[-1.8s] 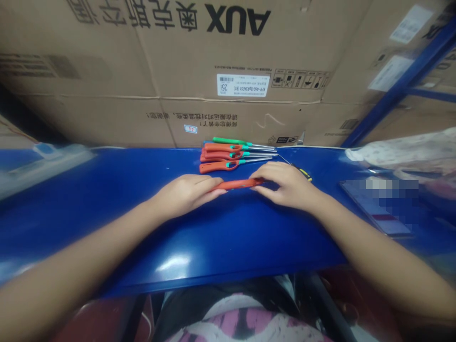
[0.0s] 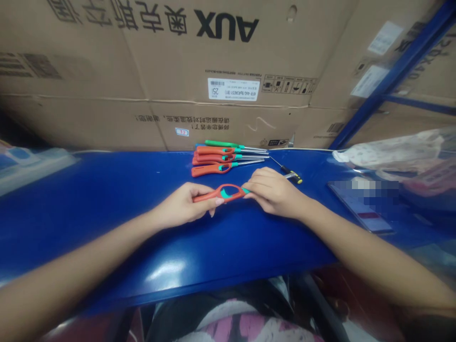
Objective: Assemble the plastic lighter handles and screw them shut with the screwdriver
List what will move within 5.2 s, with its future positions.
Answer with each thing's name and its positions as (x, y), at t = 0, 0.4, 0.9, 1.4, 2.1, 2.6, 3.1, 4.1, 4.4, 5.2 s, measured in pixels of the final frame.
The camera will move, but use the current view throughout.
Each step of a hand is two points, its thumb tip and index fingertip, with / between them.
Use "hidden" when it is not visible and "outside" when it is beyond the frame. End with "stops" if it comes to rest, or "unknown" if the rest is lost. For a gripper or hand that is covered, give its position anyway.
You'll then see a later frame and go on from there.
orange utility lighter: (228, 194) (228, 202) (227, 201) (234, 200) (237, 203) stops
black and yellow screwdriver: (287, 171) (287, 171) (287, 171) (287, 171) (287, 171) (287, 171) (291, 172) (265, 158) (260, 170) (261, 164)
left hand: (225, 201)/(214, 214) (222, 211)/(221, 208) (223, 210)/(222, 208) (226, 211)/(231, 200) (220, 212)/(223, 201) (166, 173)/(167, 164) unknown
right hand: (247, 196)/(242, 192) (241, 203)/(241, 201) (241, 204)/(242, 202) (249, 200)/(250, 199) (271, 192)/(273, 186) (304, 178)/(310, 168) (296, 184)/(287, 176) (267, 142)/(267, 146) (261, 155)/(270, 161) (265, 153)/(263, 154)

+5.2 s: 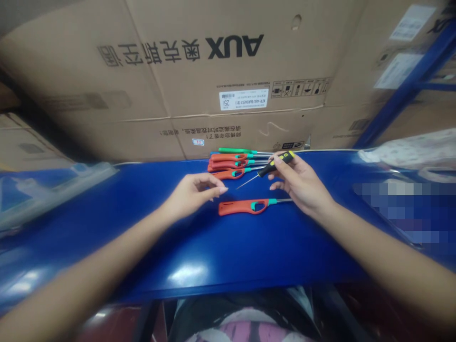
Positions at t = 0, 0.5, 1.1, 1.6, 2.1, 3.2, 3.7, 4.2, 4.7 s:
black and yellow screwdriver: (266, 170) (271, 173) (268, 175) (266, 180) (266, 179) (240, 181) (234, 178) (241, 174) (238, 176)
tiny metal screw: (227, 189) (237, 200) (236, 202) (237, 206) (237, 205) hidden hidden hidden (227, 205)
left hand: (227, 189)/(221, 190) (237, 201)/(232, 203) (238, 204)/(233, 205) (238, 206)/(234, 207) (241, 212)/(239, 208) (241, 217)/(239, 208) (227, 219)/(228, 206) (237, 211)/(235, 200) (237, 215)/(235, 198)
right hand: (274, 158)/(273, 158) (286, 150)/(280, 162) (283, 153)/(280, 161) (283, 164)/(278, 165) (284, 162)/(279, 164) (260, 163)/(266, 144) (239, 164)/(247, 144) (245, 161)/(258, 143) (243, 166)/(254, 140)

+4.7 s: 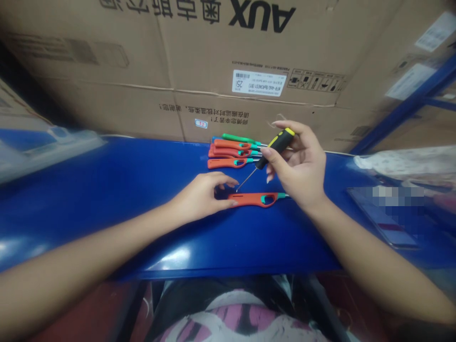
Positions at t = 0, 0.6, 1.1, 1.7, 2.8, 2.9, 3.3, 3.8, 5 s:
black and yellow screwdriver: (265, 160) (254, 169) (250, 171) (256, 168) (260, 166) (260, 166) (260, 166) (260, 168) (248, 172)
tiny metal screw: (237, 191) (232, 200) (232, 198) (233, 196) (234, 196) (234, 196) (234, 196) (234, 196) (232, 201)
left hand: (239, 203)/(238, 187) (234, 210)/(237, 198) (235, 211)/(237, 197) (234, 203)/(235, 198) (235, 198)/(234, 199) (235, 198)/(234, 199) (234, 199)/(233, 199) (235, 200)/(234, 200) (233, 211)/(238, 196)
right hand: (261, 152)/(275, 126) (248, 165)/(258, 138) (245, 170)/(253, 145) (252, 161)/(263, 140) (262, 154)/(268, 135) (261, 155)/(268, 135) (261, 153)/(268, 136) (263, 159)/(266, 134) (244, 178)/(253, 141)

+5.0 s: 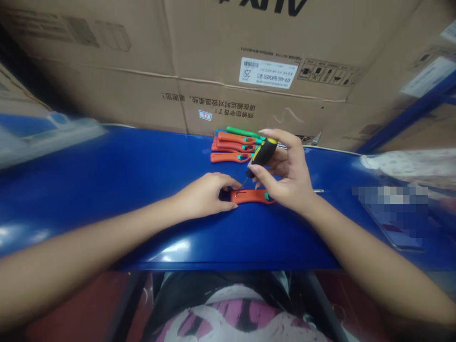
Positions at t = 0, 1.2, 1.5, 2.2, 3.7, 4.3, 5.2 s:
black and yellow screwdriver: (255, 166) (259, 172) (260, 176) (260, 174) (257, 173) stops
left hand: (236, 206)/(241, 191) (245, 214)/(249, 199) (246, 216)/(251, 200) (245, 215)/(252, 202) stops
right hand: (250, 172)/(261, 133) (257, 168)/(249, 140) (261, 167)/(249, 144) (257, 171)/(250, 148) (267, 166)/(245, 152) stops

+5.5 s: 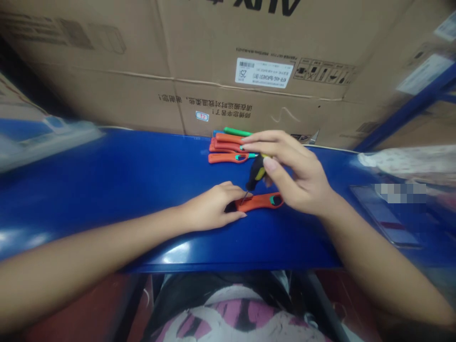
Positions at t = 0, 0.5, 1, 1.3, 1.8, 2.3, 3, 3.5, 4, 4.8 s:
orange utility lighter: (265, 200) (266, 200) (265, 199) (263, 199) (263, 200) (250, 195) (234, 183) (233, 196) (241, 213) (250, 185)
black and yellow screwdriver: (255, 173) (260, 174) (257, 174) (256, 177) (253, 177) (289, 132) (295, 147) (294, 149) (278, 174) (281, 172)
orange utility lighter: (234, 158) (234, 158) (234, 158) (234, 158) (234, 158) (234, 158) (246, 154) (251, 168) (259, 182) (264, 173)
orange utility lighter: (234, 147) (234, 147) (234, 147) (234, 147) (234, 147) (234, 147) (257, 143) (261, 155) (267, 168) (268, 161)
left hand: (246, 215)/(253, 202) (247, 215)/(254, 201) (247, 216)/(254, 200) (247, 215)/(252, 202) (247, 215)/(253, 202) (225, 201)/(241, 183) (253, 164)/(247, 144) (256, 178)/(245, 156) (254, 179)/(252, 163) (253, 196)/(257, 165)
right hand: (259, 171)/(244, 159) (254, 169)/(252, 156) (251, 177)/(249, 158) (254, 180)/(245, 162) (256, 177)/(242, 166) (286, 130)/(284, 115) (288, 145)/(289, 149) (285, 149)/(286, 150) (262, 179)/(262, 167) (268, 172)/(265, 164)

